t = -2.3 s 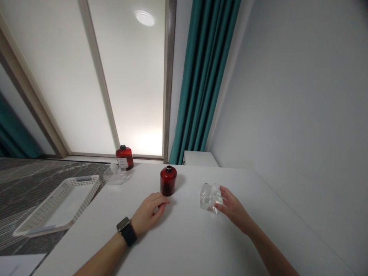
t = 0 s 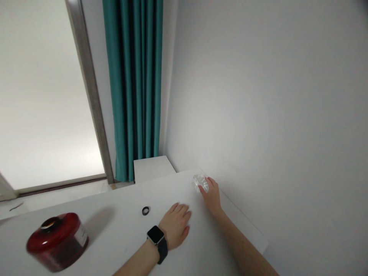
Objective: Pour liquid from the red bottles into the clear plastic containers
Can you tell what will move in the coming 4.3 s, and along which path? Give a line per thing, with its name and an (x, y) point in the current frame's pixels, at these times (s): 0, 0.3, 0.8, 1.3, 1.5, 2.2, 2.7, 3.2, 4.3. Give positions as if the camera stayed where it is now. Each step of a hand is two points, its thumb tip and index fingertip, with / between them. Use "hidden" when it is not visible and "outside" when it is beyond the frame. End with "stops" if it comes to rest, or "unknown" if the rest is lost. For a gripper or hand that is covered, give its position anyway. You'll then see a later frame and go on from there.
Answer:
clear plastic pump bottle: (200, 183) (200, 182) (200, 173) (200, 168) (199, 167) (201, 169) stops
red bottle with white label: (59, 242) (59, 242) (59, 242) (59, 242) (59, 242) (59, 242) (59, 242) (59, 242) (60, 256)
black bottle cap: (145, 211) (145, 211) (145, 211) (145, 211) (145, 211) (145, 211) (145, 211) (145, 211) (147, 219)
left hand: (188, 226)/(193, 216) (189, 229)/(193, 220) (190, 230)/(193, 218) (190, 230)/(193, 218) (190, 230)/(193, 218) (188, 221)/(193, 211) (179, 220)/(185, 211) (82, 235)/(101, 222) outside/(47, 242)
right hand: (201, 184)/(204, 178) (204, 196)/(201, 183) (206, 185)/(200, 172) (206, 180)/(200, 168) (205, 179)/(199, 167) (204, 183)/(199, 171) (195, 203)/(187, 191) (148, 216)/(137, 212) (145, 219)/(141, 219)

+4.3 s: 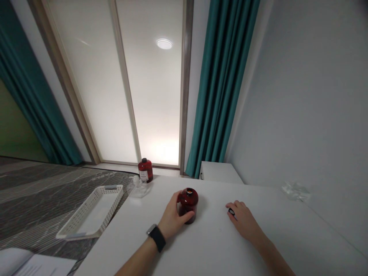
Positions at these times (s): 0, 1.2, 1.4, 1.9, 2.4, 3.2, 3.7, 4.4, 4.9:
black bottle cap: (231, 212) (197, 194) (198, 197) (199, 201) (200, 201) (197, 201) (200, 201) stops
left hand: (190, 212)/(186, 192) (192, 215)/(185, 192) (194, 222)/(189, 196) (192, 220)/(188, 195) (193, 220)/(189, 195) (192, 221)/(189, 194) (192, 222)/(190, 193) stops
right hand: (230, 212)/(225, 209) (199, 194)/(202, 199) (200, 197)/(204, 201) (199, 197)/(200, 202) (201, 201)/(204, 202) (202, 197)/(202, 198) (201, 202)/(200, 199) (201, 206)/(200, 205) (201, 207)/(198, 202)

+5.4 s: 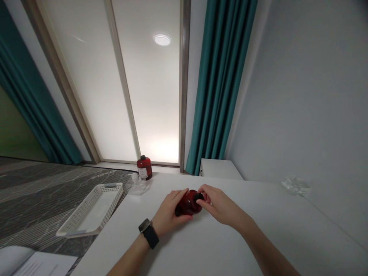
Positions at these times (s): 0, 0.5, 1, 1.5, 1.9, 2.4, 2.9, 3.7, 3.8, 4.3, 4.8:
red bottle with white label: (189, 202) (188, 202) (188, 201) (189, 201) (182, 196) (182, 195) (188, 196) (187, 198) (187, 198) (184, 196) (163, 176)
black bottle cap: (200, 198) (198, 197) (198, 196) (198, 196) (186, 187) (183, 181) (188, 176) (187, 176) (187, 176) (184, 175) (162, 162)
left hand: (193, 218)/(190, 189) (193, 216)/(190, 189) (189, 216)/(188, 189) (189, 214)/(188, 189) (183, 207)/(182, 187) (177, 197)/(179, 184) (183, 200)/(181, 182) (182, 197)/(181, 185) (182, 198)/(182, 185) (178, 200)/(180, 184) (151, 194)/(156, 187)
right hand: (199, 201)/(198, 198) (198, 199)/(197, 198) (198, 196)/(196, 196) (197, 196)/(197, 197) (196, 192)/(194, 182) (192, 201)/(191, 182) (189, 196)/(190, 183) (190, 193)/(189, 188) (190, 193)/(189, 188) (184, 198)/(187, 184) (162, 180)/(167, 166)

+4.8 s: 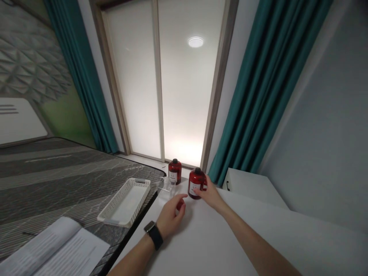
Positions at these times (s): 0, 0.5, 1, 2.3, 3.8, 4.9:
red bottle with white label: (197, 185) (187, 175) stops
black bottle cap: (198, 170) (189, 164) stops
red bottle with white label: (175, 172) (175, 172) (175, 172) (175, 172) (172, 173) (173, 194)
clear plastic pump bottle: (167, 190) (167, 190) (167, 190) (167, 190) (154, 187) (150, 185)
white pump dispenser top: (166, 182) (166, 182) (166, 182) (166, 182) (152, 178) (142, 178)
left hand: (184, 204)/(188, 196) (187, 212)/(194, 208) (189, 215)/(196, 214) (203, 233)/(204, 240) (159, 185)/(148, 179) (151, 186)/(141, 180)
right hand: (194, 189)/(199, 174) (186, 181)/(190, 168) (186, 180)/(190, 166) (260, 253)/(249, 245) (174, 170)/(171, 161) (170, 197)/(168, 180)

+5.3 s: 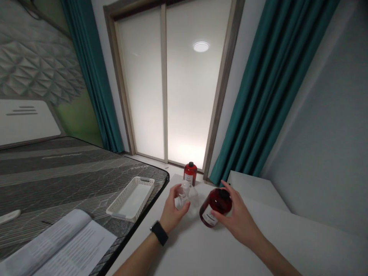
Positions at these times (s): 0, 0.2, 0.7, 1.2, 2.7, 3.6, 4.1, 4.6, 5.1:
red bottle with white label: (216, 208) (249, 227) (280, 257) (272, 261) (248, 212) stops
clear plastic pump bottle: (186, 199) (210, 211) (238, 237) (229, 229) (227, 222) (225, 228) (228, 232) (230, 234) (229, 235)
white pump dispenser top: (186, 187) (212, 201) (239, 222) (232, 219) (231, 215) (237, 227) (241, 231) stops
left hand: (187, 201)/(182, 185) (210, 220)/(208, 197) (231, 239)/(230, 218) (227, 239)/(222, 221) (229, 233)/(224, 207) (227, 233)/(225, 214) (230, 235)/(228, 217) (230, 236)/(229, 219) (228, 231)/(229, 218)
right hand: (214, 208)/(221, 181) (246, 224)/(257, 198) (292, 234)/(289, 222) (276, 240)/(277, 223) (263, 217)/(264, 202) (238, 234)/(232, 228) (239, 235)/(235, 232) (241, 238)/(229, 215) (241, 235)/(237, 226)

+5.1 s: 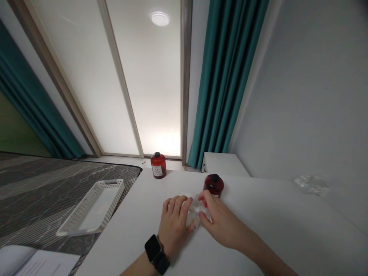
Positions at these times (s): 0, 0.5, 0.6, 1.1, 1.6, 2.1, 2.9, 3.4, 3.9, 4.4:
clear plastic pump bottle: (193, 215) (193, 212) (192, 211) (191, 211) (192, 213) (200, 219) (204, 227) (202, 224) (200, 220) (199, 220)
white pump dispenser top: (202, 211) (203, 211) (203, 211) (201, 207) (211, 207) (233, 217) (254, 207) (241, 212) stops
left hand: (194, 212)/(193, 200) (195, 214)/(192, 200) (193, 213)/(191, 200) (193, 212)/(190, 199) (193, 223)/(189, 199) (200, 230)/(198, 207) (200, 235)/(197, 207) (199, 231)/(196, 204) (198, 227)/(194, 201) (197, 227)/(189, 195)
right hand: (203, 212)/(199, 205) (201, 218)/(194, 205) (199, 210)/(198, 200) (200, 211)/(197, 206) (216, 211)/(209, 207) (238, 218)/(240, 221) (259, 204)/(254, 209) (242, 214)/(241, 211) (240, 212)/(242, 207) (235, 209)/(235, 195)

